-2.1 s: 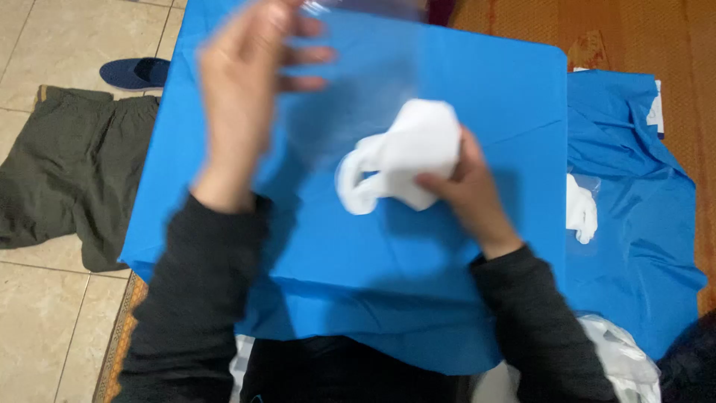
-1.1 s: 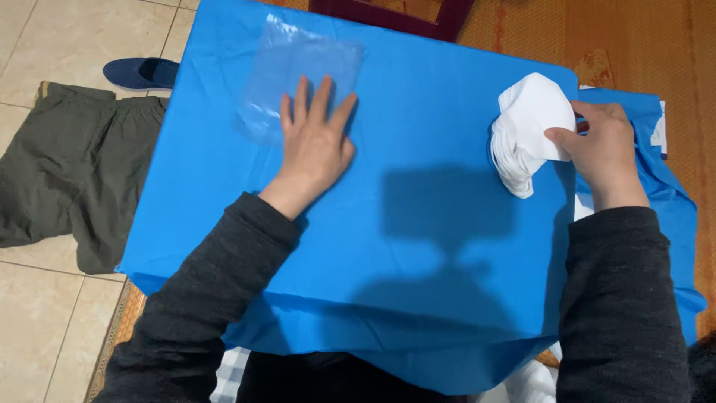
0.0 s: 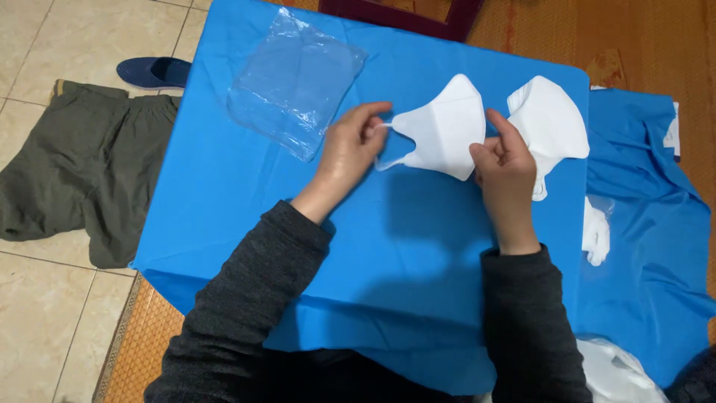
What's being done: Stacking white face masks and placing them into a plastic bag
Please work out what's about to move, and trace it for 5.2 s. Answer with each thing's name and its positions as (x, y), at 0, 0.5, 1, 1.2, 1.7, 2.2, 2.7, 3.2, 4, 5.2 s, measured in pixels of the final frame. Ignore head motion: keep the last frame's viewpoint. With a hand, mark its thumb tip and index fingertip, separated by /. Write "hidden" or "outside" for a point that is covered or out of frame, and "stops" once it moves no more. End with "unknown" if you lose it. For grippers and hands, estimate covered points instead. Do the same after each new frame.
white face mask: hidden hidden hidden hidden hidden (550, 118) (488, 124) (442, 137) (435, 135) (435, 135)
left hand: (387, 130)/(391, 105) (370, 133)/(381, 125) (376, 130)/(379, 114) (377, 128)/(381, 114) (377, 130)/(381, 114) (380, 132)/(384, 115) (421, 162)/(403, 93) (377, 136)/(386, 122) (385, 140)/(380, 117) (415, 159)/(403, 96)
right hand: (476, 147)/(489, 113) (463, 149)/(455, 140) (557, 144)/(605, 120) (547, 149)/(592, 127) (547, 151)/(592, 127) (557, 149)/(586, 115) (516, 146)/(516, 140) (465, 151)/(470, 126) (567, 145)/(603, 120) (523, 148)/(529, 141)

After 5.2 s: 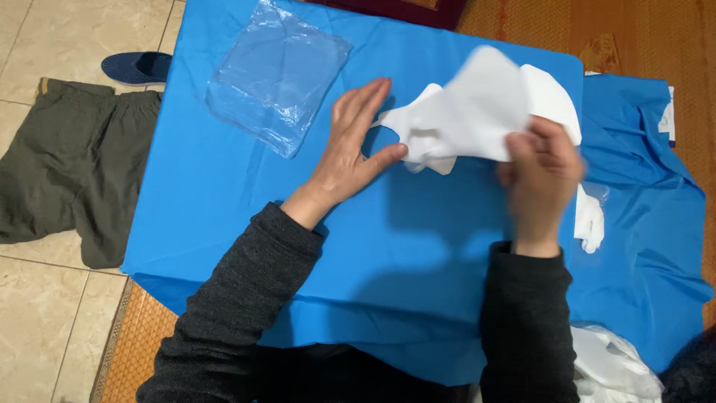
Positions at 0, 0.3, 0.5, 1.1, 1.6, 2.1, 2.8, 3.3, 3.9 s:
white face mask: (478, 110) (436, 116) (429, 121) (425, 127) (427, 126) (427, 126) (427, 126) hidden hidden
white face mask: hidden hidden hidden hidden hidden (542, 103) (542, 105) (452, 114) (428, 125)
left hand: (402, 149)/(388, 84) (372, 123)/(370, 86) (370, 124)/(375, 105) (369, 132)/(372, 115) (376, 125)/(372, 104) (375, 125)/(374, 107) (377, 127)/(376, 106) (401, 142)/(386, 81) (369, 134)/(376, 116)
right hand: (512, 135)/(518, 128) (466, 144)/(487, 105) (458, 146)/(462, 120) (453, 147)/(450, 130) (552, 132)/(601, 108) (552, 135)/(585, 110) (580, 125)/(583, 119) (482, 143)/(493, 116) (456, 146)/(453, 124)

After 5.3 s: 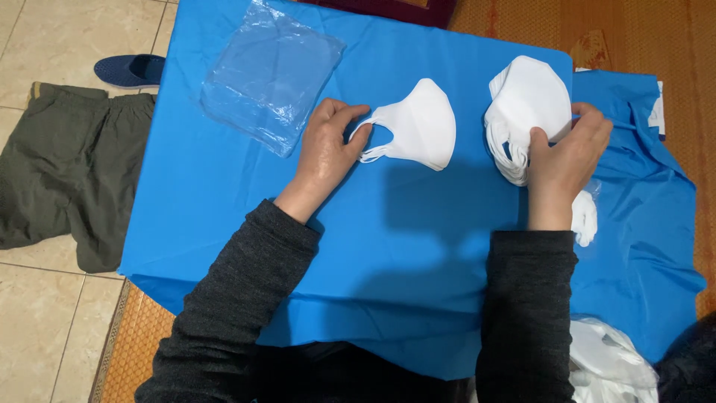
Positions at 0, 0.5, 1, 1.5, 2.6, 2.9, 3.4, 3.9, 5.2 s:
white face mask: (533, 98) (528, 100) (487, 110) (422, 119) (414, 122) (414, 122) (414, 122) (414, 122) hidden
white face mask: hidden hidden hidden hidden hidden (530, 100) (532, 103) (465, 113) (420, 125)
left hand: (368, 125)/(368, 106) (369, 127)/(367, 106) (398, 152)/(382, 82) (364, 120)/(369, 95) (371, 128)/(365, 100) (370, 126)/(365, 99) (372, 127)/(367, 102) (399, 152)/(381, 81) (368, 130)/(365, 111)
right hand: (541, 135)/(573, 112) (547, 132)/(569, 99) (515, 134)/(525, 135) (457, 140)/(470, 109) (552, 128)/(586, 99) (538, 126)/(572, 103) (569, 120)/(570, 118) (491, 135)/(497, 137) (525, 120)/(529, 104)

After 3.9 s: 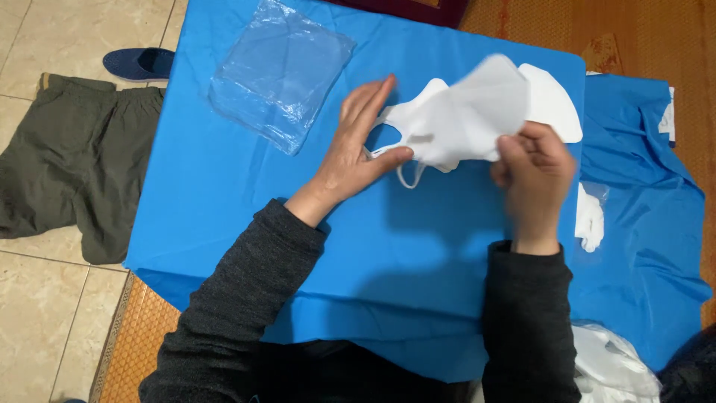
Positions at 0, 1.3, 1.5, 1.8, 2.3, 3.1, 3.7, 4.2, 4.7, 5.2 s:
white face mask: (477, 114) (429, 125) (429, 125) (429, 125) (429, 125) (429, 125) hidden hidden hidden hidden
white face mask: hidden hidden hidden (542, 104) (542, 105) (542, 102) (442, 118) (430, 124) stops
left hand: (409, 152)/(392, 80) (377, 130)/(374, 110) (379, 126)/(373, 104) (380, 127)/(375, 105) (381, 127)/(376, 105) (399, 132)/(390, 100) (372, 123)/(374, 88) (370, 132)/(376, 113) (381, 131)/(375, 104) (380, 129)/(377, 106)
right hand: (501, 138)/(507, 139) (536, 123)/(541, 107) (559, 132)/(593, 108) (550, 135)/(585, 112) (551, 139)/(584, 111) (584, 119)/(586, 124) (466, 144)/(489, 106) (456, 145)/(453, 126) (571, 136)/(594, 107) (549, 138)/(589, 100)

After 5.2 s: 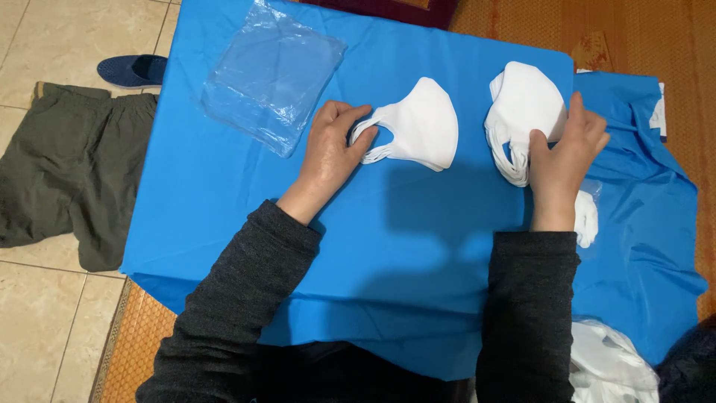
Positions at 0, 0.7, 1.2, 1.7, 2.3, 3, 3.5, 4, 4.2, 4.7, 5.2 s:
white face mask: (530, 103) (530, 102) (529, 102) (530, 101) (438, 118) (423, 125) (423, 125) (423, 125) (423, 125) (423, 125) hidden
white face mask: hidden hidden hidden hidden hidden hidden hidden (531, 103) (529, 104) (505, 104) (434, 119)
left hand: (373, 129)/(369, 106) (374, 132)/(370, 108) (374, 132)/(371, 108) (392, 137)/(377, 94) (360, 120)/(355, 81) (364, 135)/(371, 117) (372, 127)/(370, 105) (372, 127)/(371, 107) (373, 127)/(372, 106) (395, 144)/(380, 85) (366, 121)/(370, 93)
right hand: (540, 133)/(578, 95) (541, 137)/(569, 97) (542, 137)/(562, 105) (555, 124)/(562, 122) (461, 146)/(483, 102) (442, 150)/(441, 131) (547, 132)/(583, 100) (542, 138)/(570, 96) (548, 133)/(567, 108) (528, 127)/(545, 122) (465, 140)/(478, 109)

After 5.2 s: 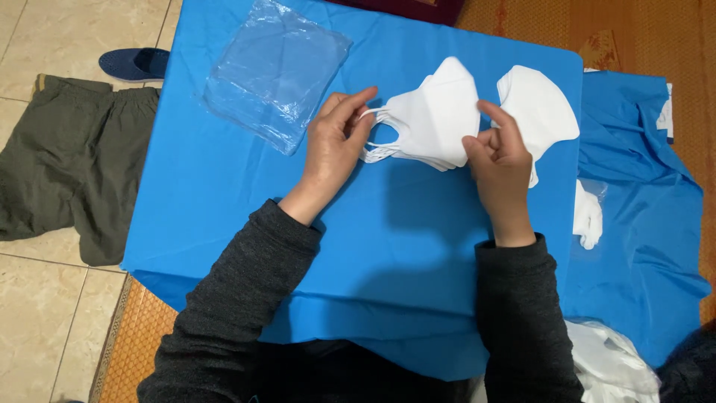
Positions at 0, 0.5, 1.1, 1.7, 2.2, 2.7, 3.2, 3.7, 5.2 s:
white face mask: hidden hidden hidden (537, 102) (523, 103) (446, 107) (430, 120) stops
left hand: (370, 116)/(375, 88) (366, 128)/(376, 107) (377, 126)/(373, 100) (377, 125)/(376, 100) (394, 130)/(381, 86) (371, 117)/(368, 77) (377, 136)/(379, 108) (374, 130)/(374, 106) (394, 131)/(384, 90)
right hand: (471, 137)/(484, 106) (457, 142)/(447, 127) (554, 129)/(589, 99) (550, 138)/(578, 102) (552, 122)/(555, 120) (472, 138)/(496, 99) (457, 143)/(457, 118) (506, 126)/(508, 111) (586, 122)/(591, 123)

